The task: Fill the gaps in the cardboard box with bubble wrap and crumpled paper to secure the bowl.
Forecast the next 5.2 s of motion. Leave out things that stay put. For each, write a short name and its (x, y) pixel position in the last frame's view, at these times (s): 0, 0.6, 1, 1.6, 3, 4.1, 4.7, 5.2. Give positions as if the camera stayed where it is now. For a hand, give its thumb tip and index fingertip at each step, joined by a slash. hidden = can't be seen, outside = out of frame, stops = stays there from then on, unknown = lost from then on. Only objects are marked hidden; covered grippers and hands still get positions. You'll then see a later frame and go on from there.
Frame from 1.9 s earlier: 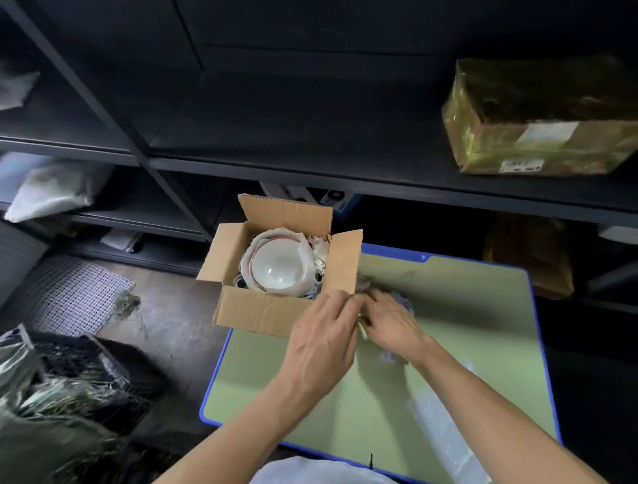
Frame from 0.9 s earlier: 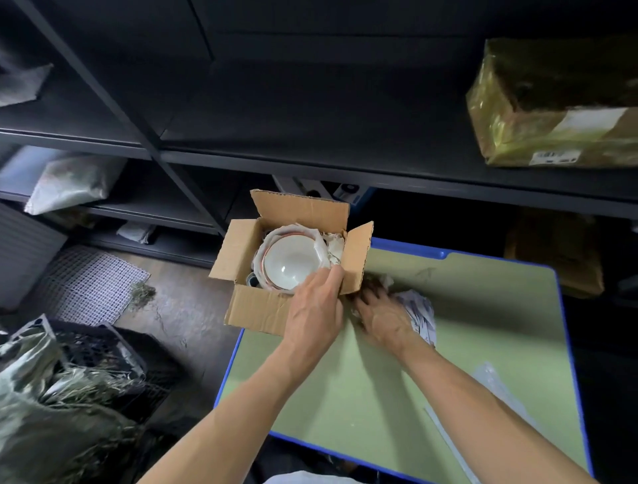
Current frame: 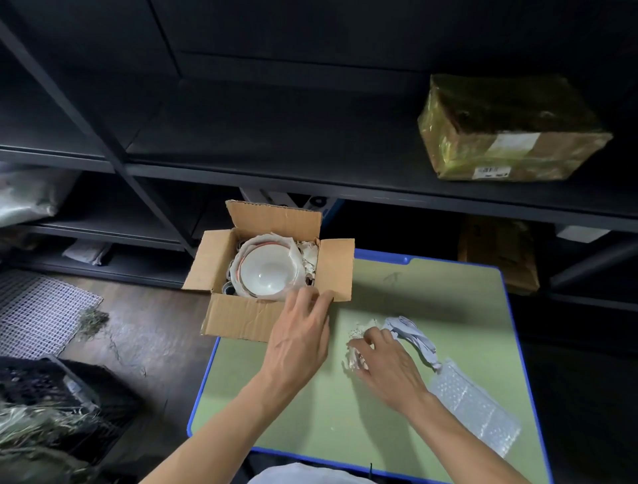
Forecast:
small crumpled white paper wad: (357, 353) (360, 345) (364, 335) (260, 294) (230, 237) (238, 238) (241, 240) (245, 244)
left hand: (321, 318)/(330, 297) (349, 347)/(354, 324) (361, 339)/(364, 327) (281, 298)/(281, 285) (224, 234)/(230, 237) (228, 242)/(233, 236) (232, 254)/(235, 247) (220, 253)/(230, 251)
right hand: (361, 370)/(354, 352) (367, 353)/(362, 334) (375, 340)/(366, 326) (282, 300)/(279, 288) (245, 236)/(238, 230) (253, 250)/(243, 244) (264, 263)/(247, 243) (274, 272)/(258, 251)

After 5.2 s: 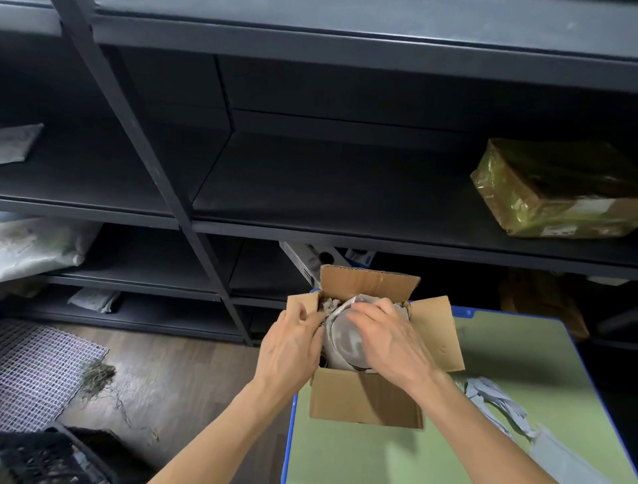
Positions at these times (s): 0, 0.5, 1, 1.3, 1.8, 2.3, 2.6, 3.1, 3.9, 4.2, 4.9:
crumpled white paper wad: hidden hidden (457, 399) (457, 399) (445, 404) (505, 399) (467, 397) (359, 372) (325, 350) (323, 356) (327, 356)
left hand: (319, 322)/(324, 317) (388, 359)/(386, 370) (482, 458)/(478, 447) (461, 440)/(454, 413) (449, 439)/(433, 408) (506, 422)/(499, 380) (461, 408)/(458, 391) (345, 364)/(345, 335) (317, 341)/(326, 332) (312, 347)/(324, 343) (318, 355)/(319, 352)
right hand: (371, 340)/(350, 317) (417, 357)/(404, 350) (511, 427)/(490, 417) (485, 428)/(466, 396) (455, 414)/(446, 399) (498, 404)/(489, 388) (465, 403)/(456, 384) (356, 378)/(356, 360) (321, 348)/(334, 343) (323, 356)/(332, 362) (343, 365)/(340, 366)

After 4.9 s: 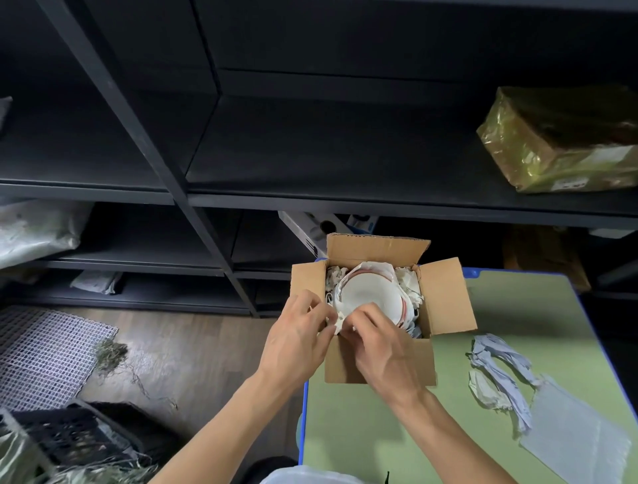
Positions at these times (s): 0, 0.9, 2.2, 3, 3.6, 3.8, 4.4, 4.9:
crumpled cream paper piece: (486, 389) (486, 389) (486, 389) (476, 388) (509, 394) (502, 389) (421, 327) (402, 330)
left hand: (330, 322)/(331, 319) (335, 334)/(334, 340) (434, 381)/(437, 383) (476, 399)/(474, 384) (526, 402)/(507, 381) (522, 395)/(498, 383) (401, 328)/(394, 317) (382, 317)/(385, 319)
right hand: (355, 330)/(352, 331) (350, 340)/(342, 342) (450, 387)/(437, 374) (497, 420)/(491, 401) (526, 398)/(516, 390) (515, 390)/(504, 382) (448, 327)/(441, 324) (429, 332)/(423, 336)

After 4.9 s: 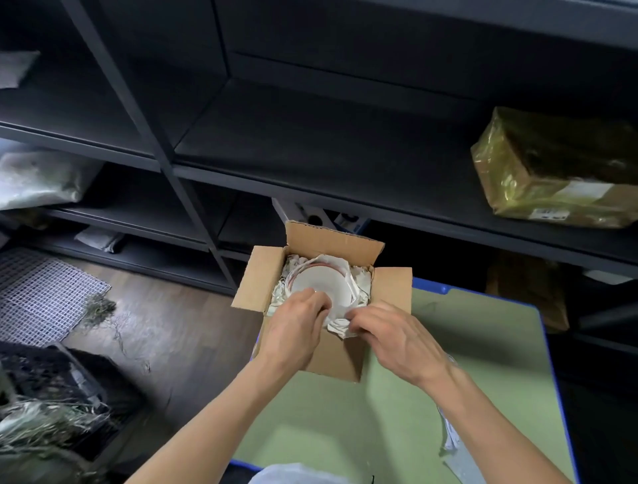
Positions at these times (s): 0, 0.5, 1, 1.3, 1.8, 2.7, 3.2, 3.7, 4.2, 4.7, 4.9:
crumpled cream paper piece: (340, 325) (348, 324) (344, 322) (345, 318) (351, 320) (354, 320) stops
long crumpled bluish-white paper strip: (450, 434) (450, 434) (450, 434) hidden hidden hidden hidden (455, 390) (447, 403) (475, 405) (472, 388)
left hand: (322, 309)/(325, 312) (339, 322)/(333, 324) (335, 321)/(339, 318) (337, 316)/(338, 311) (333, 315)/(333, 321) (348, 326)/(341, 330) (347, 341)/(345, 342) (428, 410)/(428, 412) (417, 409)/(425, 392) (440, 389)/(439, 379) (426, 367)/(432, 353)
right hand: (365, 332)/(357, 334) (368, 327)/(359, 333) (359, 317)/(357, 327) (360, 328)/(353, 331) (387, 348)/(361, 337) (382, 351)/(361, 339) (393, 368)/(372, 345) (457, 407)/(446, 390) (448, 422)/(446, 401) (461, 412)/(450, 380) (448, 387)/(439, 358)

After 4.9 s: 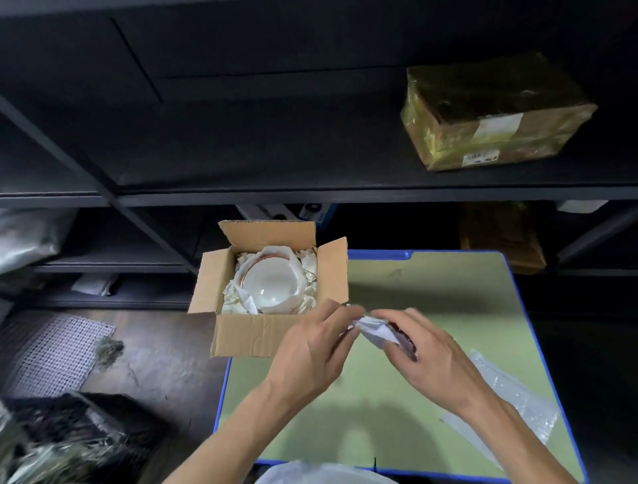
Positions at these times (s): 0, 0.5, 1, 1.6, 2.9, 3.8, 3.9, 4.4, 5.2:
long crumpled bluish-white paper strip: (380, 332) (295, 289) (292, 271) (289, 264) (300, 283) (307, 286) (306, 287) (292, 274) (304, 282)
left hand: (356, 326)/(363, 312) (289, 275)/(301, 264) (290, 260)/(299, 249) (290, 254)/(286, 253) (311, 275)/(303, 259) (313, 277)/(310, 261) (312, 277)/(309, 261) (279, 277)/(285, 281) (301, 265)/(304, 256)
right hand: (385, 341)/(372, 315) (309, 295)/(308, 280) (315, 282)/(316, 274) (312, 284)/(311, 278) (297, 328)/(293, 323) (291, 309)/(295, 332) (291, 311)/(296, 331) (294, 325)/(293, 317) (316, 311)/(314, 305)

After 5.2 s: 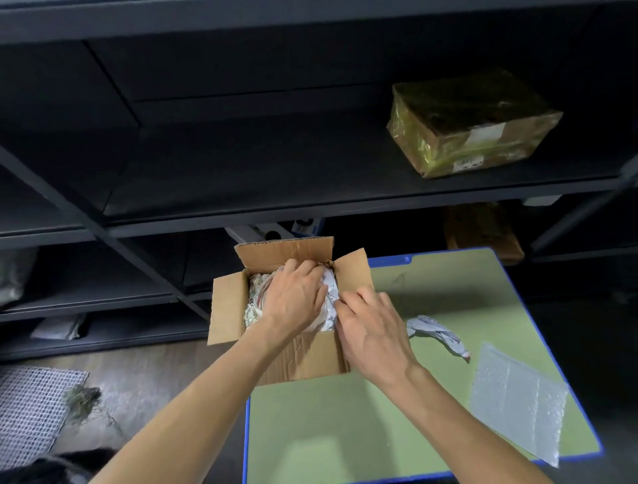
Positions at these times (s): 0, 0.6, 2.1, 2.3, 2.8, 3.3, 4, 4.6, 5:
long crumpled bluish-white paper strip: (330, 297) (329, 283) stops
curved crumpled bluish-white paper strip: (440, 332) (440, 332) (440, 332) (440, 332) (435, 330) (431, 329) (408, 359) (359, 337) (287, 326)
left hand: (323, 281)/(321, 271) (322, 285)/(322, 274) (306, 301)/(317, 300) (308, 294)/(315, 292) (387, 313)/(386, 319) (409, 361)/(409, 349) (410, 364)/(403, 362) (360, 338)/(359, 350) (281, 325)/(280, 338)
right hand: (346, 325)/(343, 319) (346, 319)/(337, 316) (354, 327)/(342, 324) (359, 332)/(345, 326) (414, 326)/(404, 320) (457, 353)/(447, 336) (432, 359)/(413, 349) (364, 342)/(351, 326) (296, 313)/(276, 303)

